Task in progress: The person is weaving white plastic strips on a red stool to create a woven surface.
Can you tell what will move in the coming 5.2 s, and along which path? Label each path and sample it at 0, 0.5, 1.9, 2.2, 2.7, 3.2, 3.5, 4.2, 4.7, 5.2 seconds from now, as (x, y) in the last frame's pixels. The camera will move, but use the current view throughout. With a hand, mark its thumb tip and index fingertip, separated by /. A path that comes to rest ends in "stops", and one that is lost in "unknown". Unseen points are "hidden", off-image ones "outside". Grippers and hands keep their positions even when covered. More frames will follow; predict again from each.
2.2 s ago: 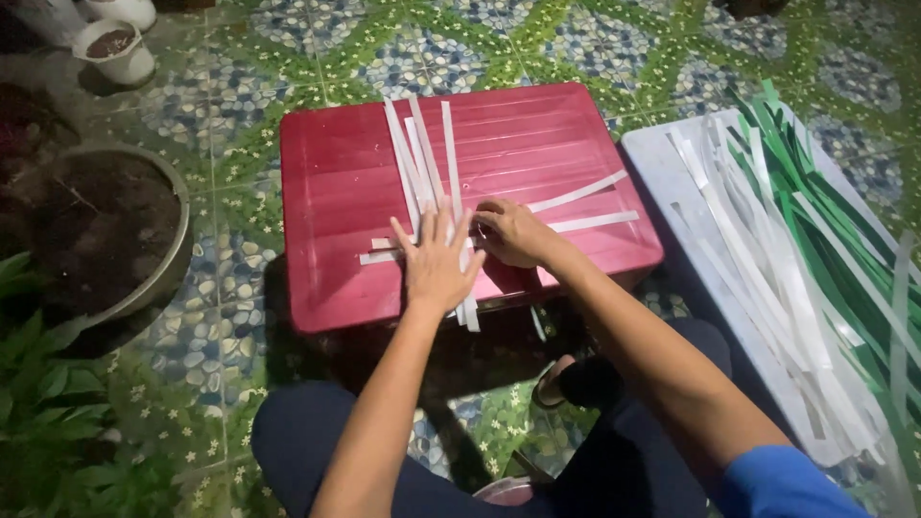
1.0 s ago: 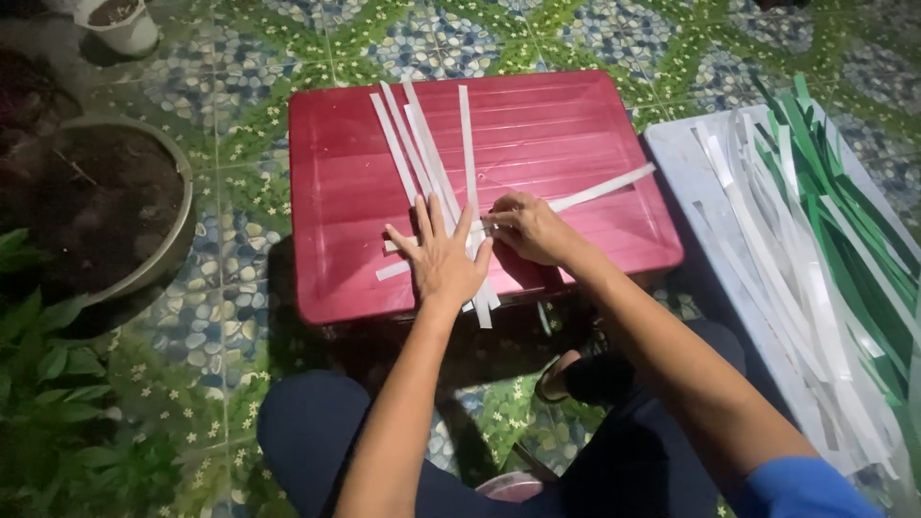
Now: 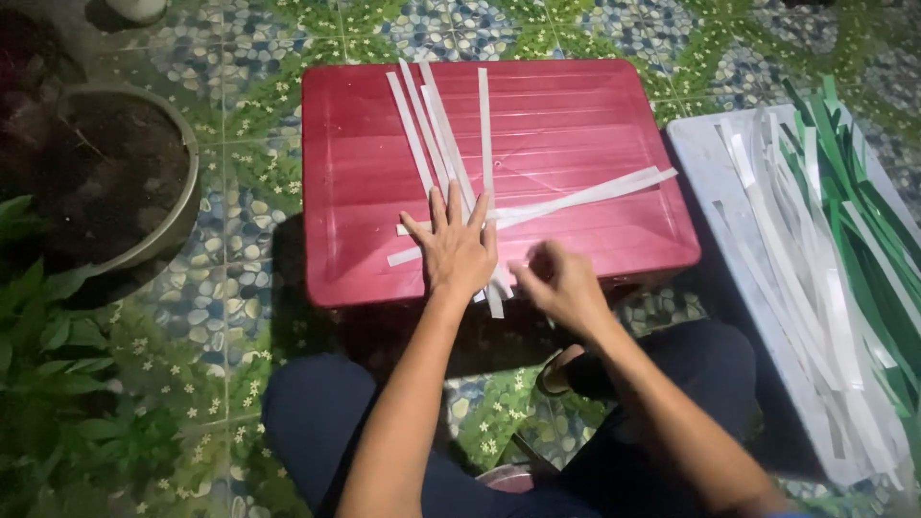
white plastic strip: (754, 273) (754, 273) (754, 273) (754, 273) (754, 273) (754, 273) (754, 273) (754, 273) (754, 273) (767, 289)
right hand: (508, 273)/(523, 266) (530, 290)/(525, 288) (498, 299)/(500, 308) (508, 293)/(508, 303) (510, 291)/(509, 310) (523, 251)/(518, 223) (522, 252)/(517, 221) (529, 255)/(526, 224) (634, 221)/(648, 200) (750, 266)/(754, 268)

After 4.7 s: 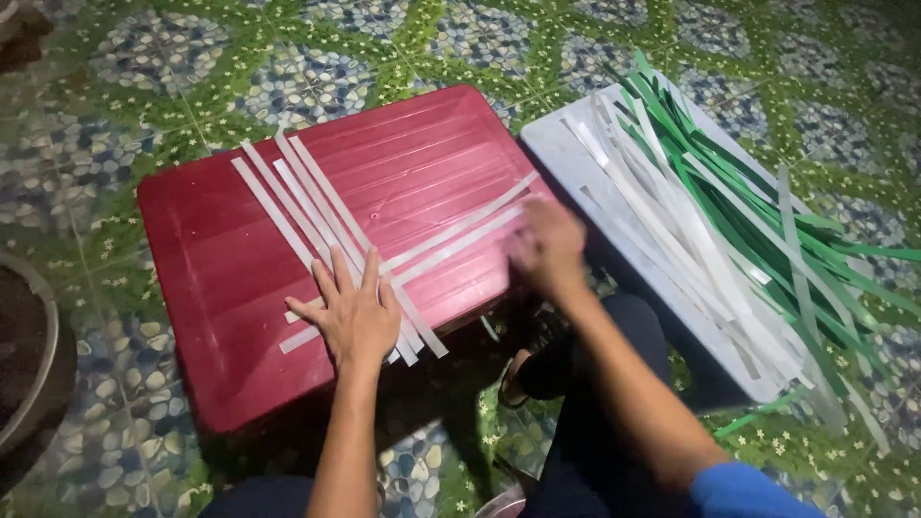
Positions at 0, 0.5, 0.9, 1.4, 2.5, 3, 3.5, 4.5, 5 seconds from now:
white plastic strip: (643, 256) (652, 252) (658, 247) (623, 249) (499, 215) (496, 207) (472, 221) (468, 232) (465, 227)
left hand: (384, 286)/(373, 253) (383, 286)/(373, 253) (381, 286)/(371, 254) (381, 286)/(371, 253) (378, 286)/(340, 257) stops
right hand: (515, 234)/(520, 211) (634, 234)/(638, 234) (640, 230)/(645, 223) (593, 224)/(589, 208) (417, 220)/(403, 213) (410, 234)/(398, 228) (408, 234)/(397, 227) (400, 225)/(389, 221) (404, 230)/(391, 222)

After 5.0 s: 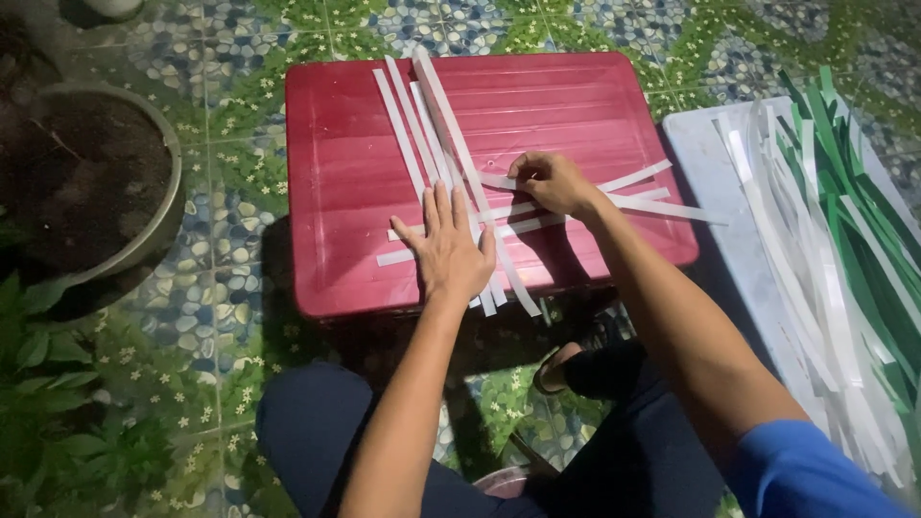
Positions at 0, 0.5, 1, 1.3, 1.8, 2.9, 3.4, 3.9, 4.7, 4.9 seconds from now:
white plastic strip: (593, 197) (602, 200) (586, 193) (595, 192) (574, 189) (578, 204) (569, 215) (567, 209) (569, 188) (569, 188)
left hand: (488, 231)/(456, 188) (488, 232)/(439, 189) (486, 238)/(442, 192) (488, 233)/(459, 191) (488, 232)/(463, 191) (481, 246)/(462, 214) (474, 253)/(463, 212) (474, 252)/(463, 225) (487, 227)/(462, 191) (487, 227)/(461, 191)
right hand: (518, 184)/(508, 172) (506, 185)/(499, 178) (499, 178)/(498, 174) (498, 178)/(494, 175) (480, 197)/(470, 180) (457, 173)/(457, 169) (455, 162)/(453, 160) (451, 161)/(447, 160) (554, 177)/(543, 172) (543, 188)/(535, 173)

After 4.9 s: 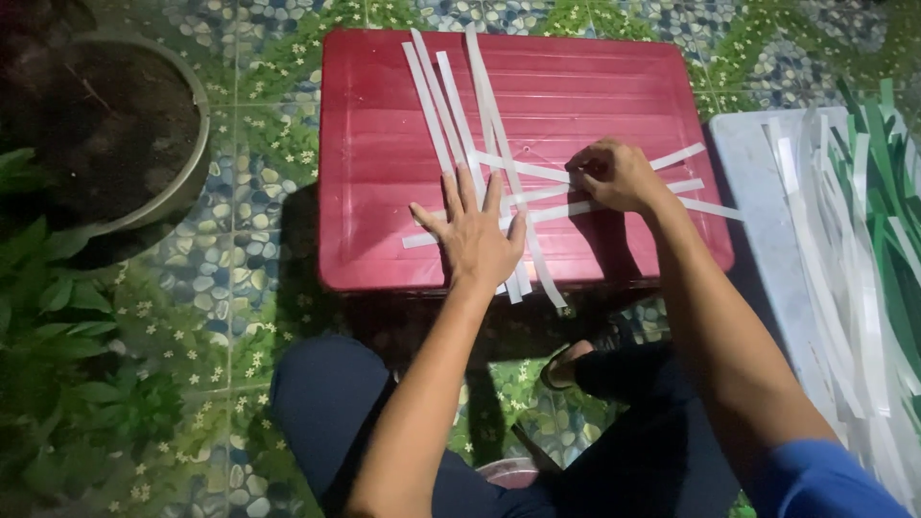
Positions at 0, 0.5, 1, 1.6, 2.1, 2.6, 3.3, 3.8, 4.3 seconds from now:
white plastic strip: (607, 183) (596, 170) (582, 164) (575, 157) (575, 157) (575, 157) (575, 157) (575, 157) (576, 147)
left hand: (518, 216)/(495, 176) (519, 217)/(495, 178) (518, 215)/(495, 176) (514, 217)/(492, 185) (498, 230)/(482, 190) (516, 214)/(491, 171) (492, 214)/(474, 174) (478, 229)/(477, 211) (475, 238)/(465, 186)
right hand: (578, 181)/(571, 165) (570, 177)/(561, 164) (565, 168)/(553, 162) (450, 160)/(433, 139) (447, 135)/(448, 124) (438, 137)/(443, 137) (435, 145)/(444, 140) (453, 144)/(447, 130) (468, 160)/(473, 148)

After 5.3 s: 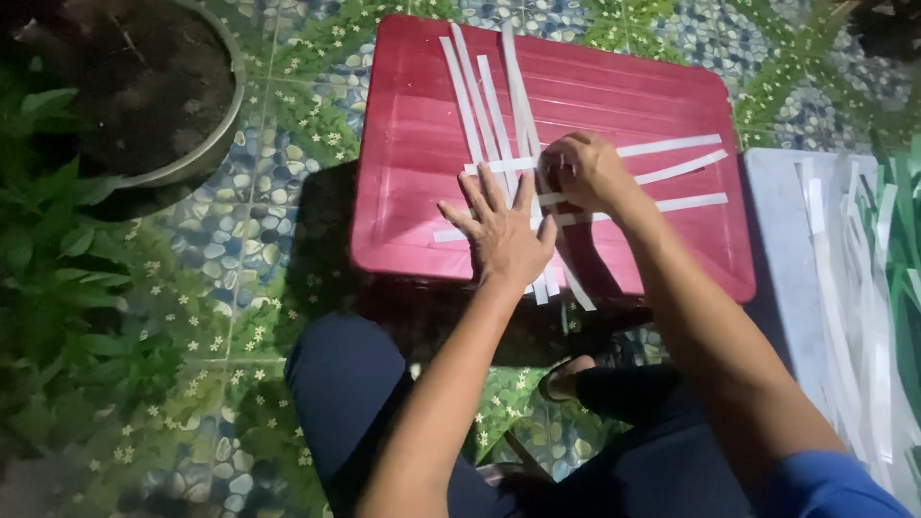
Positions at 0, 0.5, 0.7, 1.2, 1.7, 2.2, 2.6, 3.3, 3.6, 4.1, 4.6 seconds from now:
white plastic strip: (593, 154) (591, 174) (590, 175) (591, 180) (591, 178) (591, 178) (589, 179) (586, 169) (582, 167) stops
right hand: (560, 166)/(547, 154) (553, 174)/(544, 163) (565, 176)/(558, 165) (556, 188)/(547, 187) (557, 185)/(547, 174) (572, 184)/(561, 172) (571, 181)/(567, 181) (553, 174)/(549, 172) (549, 174)/(543, 172) (602, 162)/(605, 137) (660, 160)/(680, 141)

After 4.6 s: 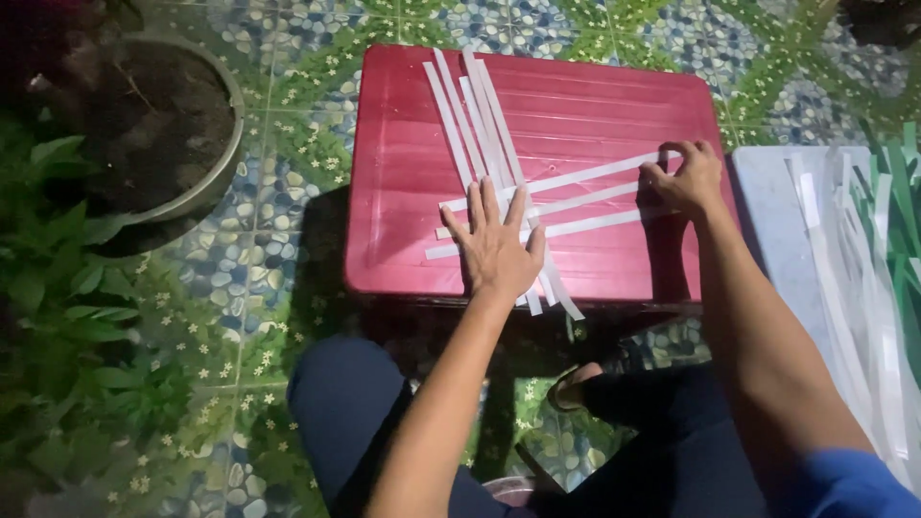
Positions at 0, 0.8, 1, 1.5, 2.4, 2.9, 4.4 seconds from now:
left hand: (542, 229)/(521, 190) (540, 228)/(522, 188) (541, 229)/(512, 188) (537, 231)/(511, 193) (535, 233)/(509, 197) (532, 234)/(510, 200) (607, 288)/(578, 234)
right hand: (645, 166)/(664, 146) (656, 137)/(653, 125) (548, 200)/(536, 186) (536, 200)/(524, 191) (537, 198)/(513, 198) (529, 199)/(514, 202) (538, 229)/(525, 202)

